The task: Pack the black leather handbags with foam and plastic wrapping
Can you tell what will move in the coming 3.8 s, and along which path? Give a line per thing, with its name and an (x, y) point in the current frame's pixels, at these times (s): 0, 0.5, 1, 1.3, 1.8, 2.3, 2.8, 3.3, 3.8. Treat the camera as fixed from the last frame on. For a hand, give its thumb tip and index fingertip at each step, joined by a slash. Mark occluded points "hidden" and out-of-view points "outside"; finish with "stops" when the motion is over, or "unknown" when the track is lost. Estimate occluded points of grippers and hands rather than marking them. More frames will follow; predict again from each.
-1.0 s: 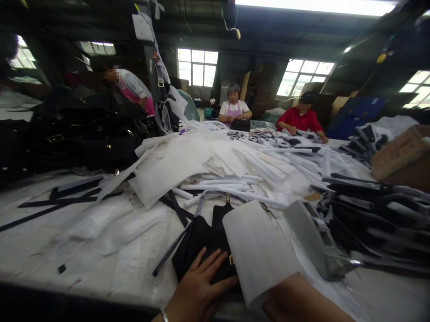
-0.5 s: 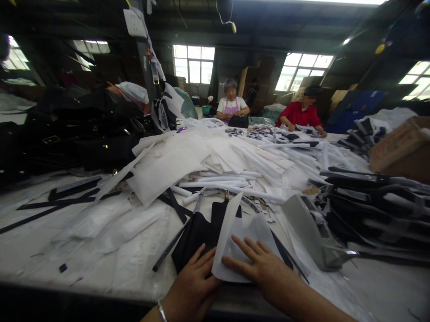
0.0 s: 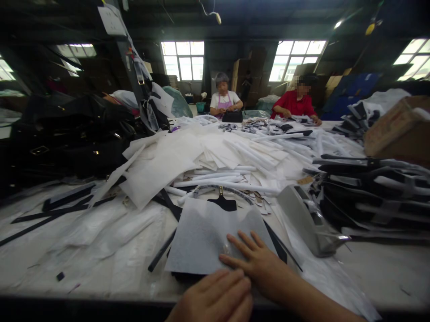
right hand: (246, 272)/(221, 257) (257, 277)/(232, 246) (245, 256)/(232, 243) (247, 256)/(234, 237) (248, 256)/(232, 239) (245, 260)/(227, 247) (244, 259)/(226, 249) (247, 257)/(226, 247) (249, 259)/(228, 249)

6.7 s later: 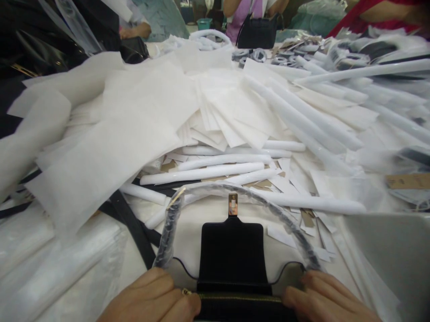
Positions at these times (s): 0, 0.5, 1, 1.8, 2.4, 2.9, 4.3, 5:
black leather handbag: hidden (233, 303) outside outside outside outside outside outside
thin white foam sheet: hidden (232, 307) (222, 319) outside outside outside outside outside

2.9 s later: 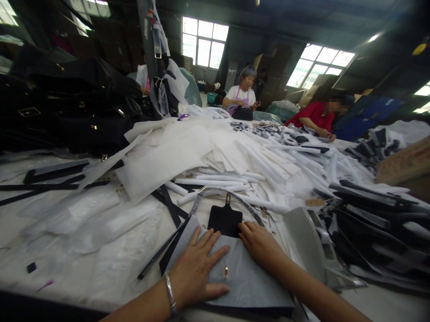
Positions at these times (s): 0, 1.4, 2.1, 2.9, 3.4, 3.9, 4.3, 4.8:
left hand: (228, 295)/(230, 248) (225, 296)/(225, 277) (220, 304)/(224, 293) (220, 302)/(230, 294) (219, 308)/(236, 298) (215, 308)/(235, 294) (213, 303)/(233, 293) (215, 285)/(228, 282)
right hand: (243, 234)/(239, 232) (240, 279)/(228, 261) (229, 278)/(221, 262) (233, 275)/(222, 259) (232, 275)/(222, 267) (225, 271)/(228, 274) (253, 262)/(248, 241) (247, 249)/(248, 246)

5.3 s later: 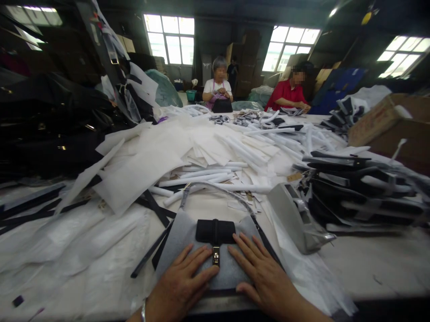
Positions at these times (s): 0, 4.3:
right hand: (237, 286)/(229, 249) (219, 155)/(219, 156)

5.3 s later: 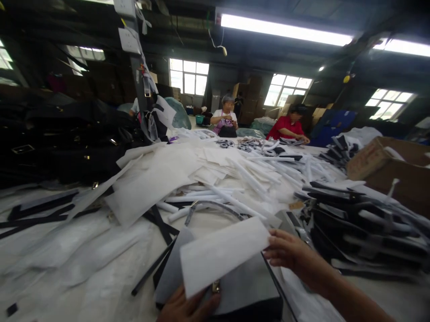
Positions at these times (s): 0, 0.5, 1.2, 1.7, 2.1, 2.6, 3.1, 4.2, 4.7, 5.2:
white rectangular foam pad: (224, 255) (211, 283) (212, 277) (220, 286) (218, 286) (219, 287) (221, 289) hidden (221, 285) (231, 283)
white foam tube: hidden hidden hidden hidden hidden hidden hidden (239, 193) (267, 285) outside
right hand: (268, 238)/(266, 235) (251, 286)/(238, 257) (232, 293)/(213, 276) (234, 302)/(214, 288) (222, 303)/(208, 285) (224, 316)/(211, 288) (225, 313)/(212, 286) (254, 203)/(252, 199) outside/(316, 308) outside

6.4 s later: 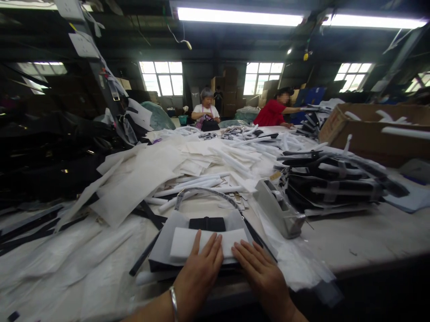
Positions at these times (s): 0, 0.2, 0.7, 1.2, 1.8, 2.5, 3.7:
black leather handbag: (206, 241) (206, 241) (206, 241) (206, 241) (201, 243) (196, 229) (193, 227)
thin white foam sheet: (202, 240) (202, 240) (202, 240) (202, 240) (191, 239) (180, 225) (175, 227)
white rectangular foam pad: (209, 244) (209, 246) (208, 245) (206, 245) (198, 242) (183, 226) (181, 223)
white foam tube: (185, 276) (185, 276) hidden hidden (210, 263) (204, 234) (203, 228)
clear plastic bag: (292, 261) (292, 261) (292, 261) (292, 261) (292, 261) (290, 264) (232, 282)
left hand: (214, 263)/(224, 248) (218, 267)/(230, 248) (206, 260)/(231, 247) (208, 258)/(229, 246) (210, 266)/(219, 242) (190, 240)/(200, 215) (189, 237)/(197, 210)
right hand: (245, 264)/(233, 252) (246, 262)/(233, 250) (266, 283)/(263, 272) (266, 276)/(254, 263) (250, 269)/(249, 263) (279, 244)/(274, 243) (224, 280)/(222, 286)

